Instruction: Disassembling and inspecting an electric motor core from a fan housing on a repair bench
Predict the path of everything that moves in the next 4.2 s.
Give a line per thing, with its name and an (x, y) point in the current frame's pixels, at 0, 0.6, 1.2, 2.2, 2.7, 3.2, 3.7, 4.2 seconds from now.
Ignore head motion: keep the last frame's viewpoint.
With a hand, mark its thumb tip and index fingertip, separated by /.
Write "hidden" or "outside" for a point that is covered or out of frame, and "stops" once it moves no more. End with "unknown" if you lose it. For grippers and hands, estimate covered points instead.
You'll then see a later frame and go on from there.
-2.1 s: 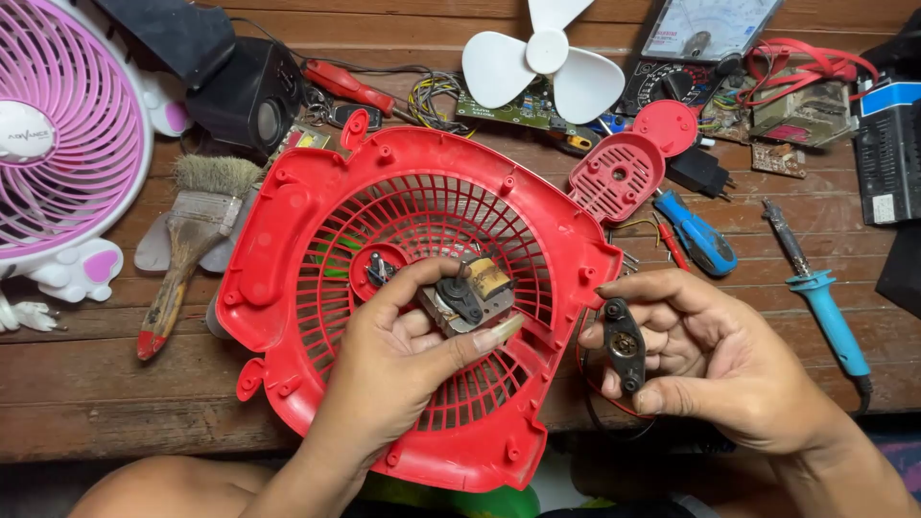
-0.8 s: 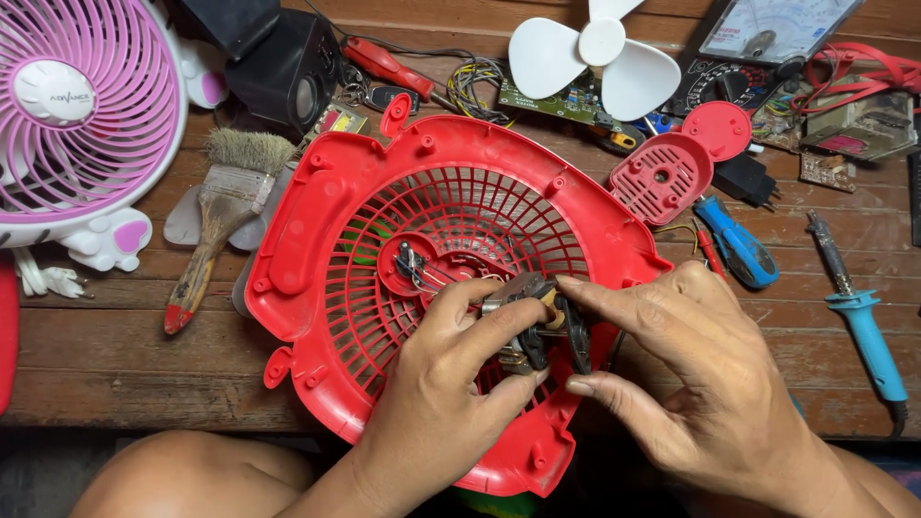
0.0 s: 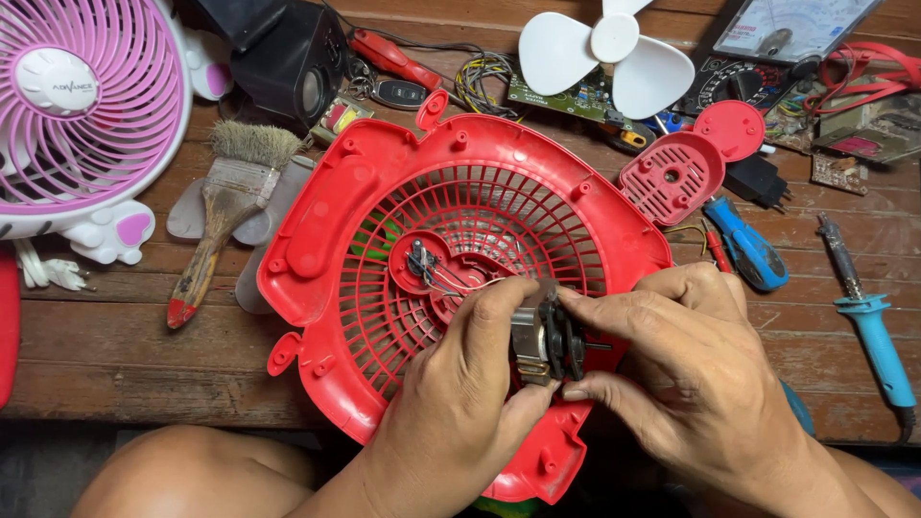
small electric motor core: (537, 340) (533, 335) (536, 333) (534, 325) (535, 325) (534, 320) (534, 321) (527, 328)
black bearing bracket: (571, 342) (568, 332) (569, 330) (568, 321) (566, 323) stops
left hand: (546, 388)/(532, 288) (542, 380)/(548, 271) (555, 377)/(547, 278) (539, 369)/(541, 276) (539, 372)/(546, 280) (537, 374)/(547, 286) (537, 379)/(550, 288) (551, 381)/(552, 279)
right hand: (569, 396)/(571, 299) (562, 384)/(569, 283) (568, 386)/(568, 284) (560, 351)/(580, 307) (554, 354)/(575, 311) (553, 352)/(570, 314) (554, 353)/(571, 311) (557, 387)/(568, 275)

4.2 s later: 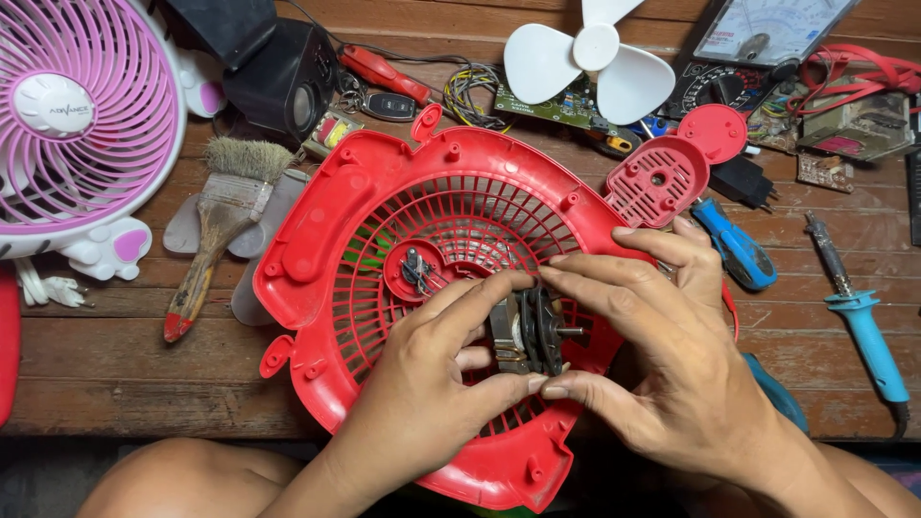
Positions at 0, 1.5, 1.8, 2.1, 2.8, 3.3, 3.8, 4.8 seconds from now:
small electric motor core: (515, 331) (515, 307) (516, 310) (511, 312) (508, 341) stops
black bearing bracket: (548, 331) (507, 300) (509, 305) (500, 310) (523, 344) stops
left hand: (541, 384)/(539, 283) (518, 368)/(498, 265) (529, 389)/(501, 259) (539, 363)/(519, 273) (537, 387)/(536, 301) (545, 386)/(541, 303) (541, 387)/(542, 308) (521, 390)/(544, 310)
right hand: (545, 389)/(552, 278) (543, 357)/(549, 262) (546, 347)/(544, 272) (543, 346)/(536, 275) (546, 354)/(551, 344) (540, 352)/(551, 348) (547, 356)/(543, 351) (528, 347)/(579, 362)

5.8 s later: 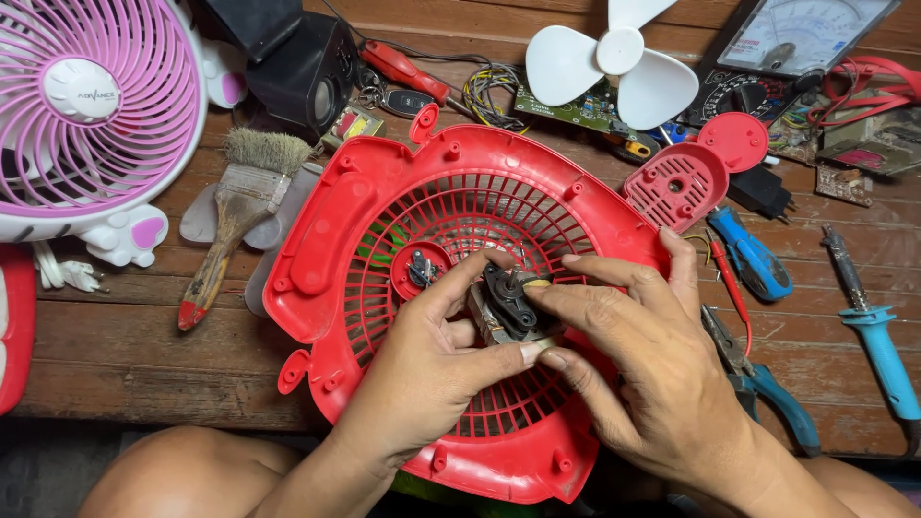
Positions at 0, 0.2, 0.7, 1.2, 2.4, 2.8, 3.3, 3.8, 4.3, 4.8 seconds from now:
small electric motor core: (508, 305) (507, 305) (512, 323) (524, 333) (512, 323) stops
black bearing bracket: (511, 299) (512, 300) (534, 313) (553, 328) (606, 297) (603, 297) (597, 313) (595, 288) (603, 288) (604, 288)
left hand: (537, 351)/(516, 270) (538, 346)/(518, 265) (551, 368)/(509, 281) (541, 382)/(528, 284) (549, 362)/(521, 283) (547, 362)/(515, 280) (546, 357)/(514, 278) (546, 365)/(514, 281) stops
right hand: (546, 351)/(537, 299) (549, 347)/(542, 299) (558, 378)/(571, 275) (562, 381)/(556, 281) (608, 343)/(608, 249) (608, 346)/(600, 249) (576, 360)/(605, 277) (569, 342)/(618, 263) (572, 339)/(657, 255) (568, 334)/(637, 252)

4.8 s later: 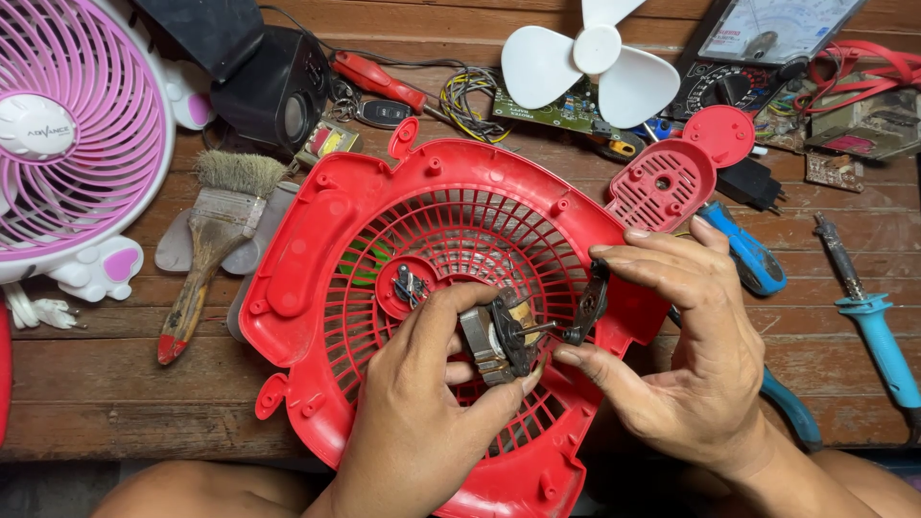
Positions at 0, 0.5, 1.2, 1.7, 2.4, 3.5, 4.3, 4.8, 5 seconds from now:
black bearing bracket: (589, 304) (581, 325) (575, 319) (567, 330) (568, 342) (568, 352) (585, 341) (579, 339) (574, 340)
left hand: (533, 383)/(499, 298) (531, 385)/(502, 299) (532, 386)/(506, 302) (533, 387)/(506, 296) (525, 382)/(510, 301) (525, 391)/(516, 308) (525, 370)/(484, 291) (528, 374)/(488, 297) (528, 372)/(490, 296)
right hand: (554, 352)/(620, 266) (546, 356)/(571, 274) (555, 370)/(574, 271) (556, 373)/(562, 280) (561, 388)/(560, 301) (554, 389)/(559, 308) (563, 403)/(583, 293) (560, 391)/(579, 290) (552, 393)/(573, 292)

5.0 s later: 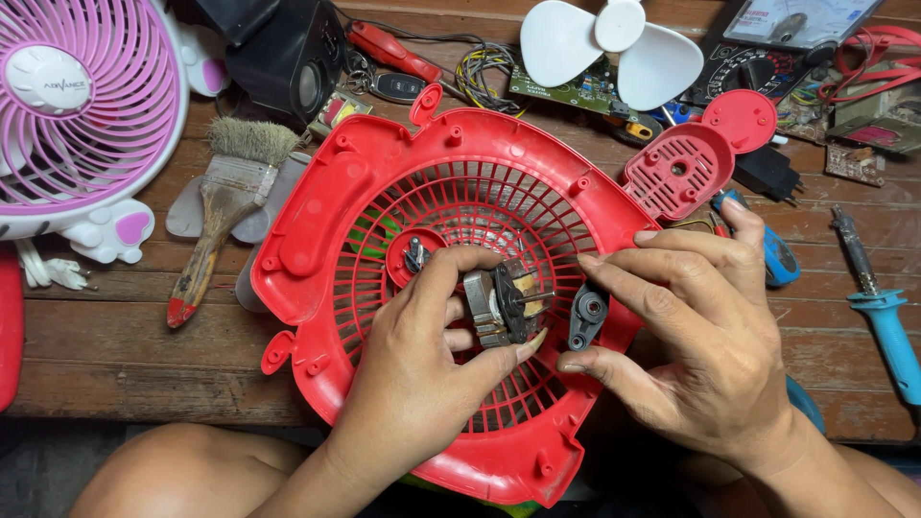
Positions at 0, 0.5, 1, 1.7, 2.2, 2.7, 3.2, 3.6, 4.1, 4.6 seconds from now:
red fan housing grille: (455, 295) (455, 295) (455, 295) (455, 295) (459, 289) (460, 286) (474, 252) (463, 161) (469, 157) (475, 158)
small electric motor core: (501, 304) (508, 297) (510, 311) (501, 285) (503, 276) (482, 258) (470, 219) (464, 136) (490, 138) (501, 157)
black bearing bracket: (587, 314) (577, 315) (566, 312) (577, 298) (589, 270) (619, 290) (664, 308) (672, 329) (697, 334) (716, 337)
left hand: (538, 347)/(503, 269) (526, 353)/(491, 263) (526, 364)/(500, 277) (519, 336)/(473, 257) (531, 323)/(472, 254) (507, 297)/(446, 240) (502, 241)/(428, 206) (496, 158)/(420, 128) (500, 180)/(451, 133) (513, 221)/(460, 155)
right hand: (562, 366)/(588, 266) (555, 358)/(583, 274) (553, 369)/(623, 254) (559, 352)/(625, 246) (570, 320)/(628, 231) (591, 344)/(675, 241) (636, 367)/(713, 242) (648, 385)/(719, 278) (679, 381)/(732, 285) (693, 381)/(755, 287)

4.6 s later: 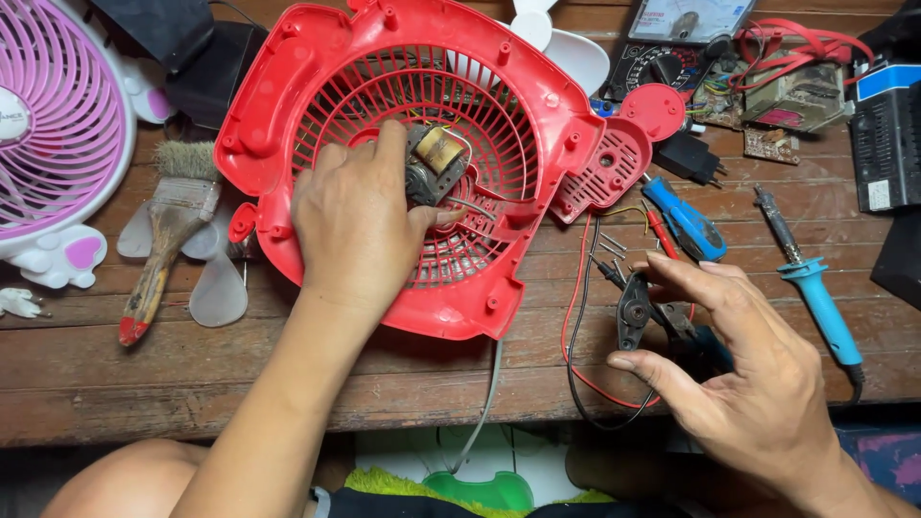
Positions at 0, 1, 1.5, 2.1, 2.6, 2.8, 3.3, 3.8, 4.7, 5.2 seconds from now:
black bearing bracket: (633, 312) (630, 322) (637, 338) (590, 342) (580, 342) (590, 347) (574, 339) (558, 338) (574, 339) (567, 335)
teal-handled needle-nose pliers: (696, 337) (696, 337) (696, 337) (696, 337) (696, 337) (696, 337) (696, 337) (701, 338) (686, 340) (672, 335)
left hand: (453, 222)/(393, 163) (646, 361)/(641, 305) (612, 353)/(629, 332) (580, 351)/(586, 330) (577, 359)/(578, 329) (588, 373)/(591, 323) (549, 320)/(578, 322) (571, 337)/(570, 317) (567, 340)/(566, 319) (557, 329)/(558, 315)
right hand: (618, 356)/(660, 261) (624, 348)/(680, 278) (637, 389)/(672, 303) (619, 349)/(623, 331) (618, 343)/(618, 327) (624, 335)/(618, 324) (627, 347)/(612, 343) (671, 376)/(718, 337) (672, 387)/(650, 322) (630, 400)/(634, 327)

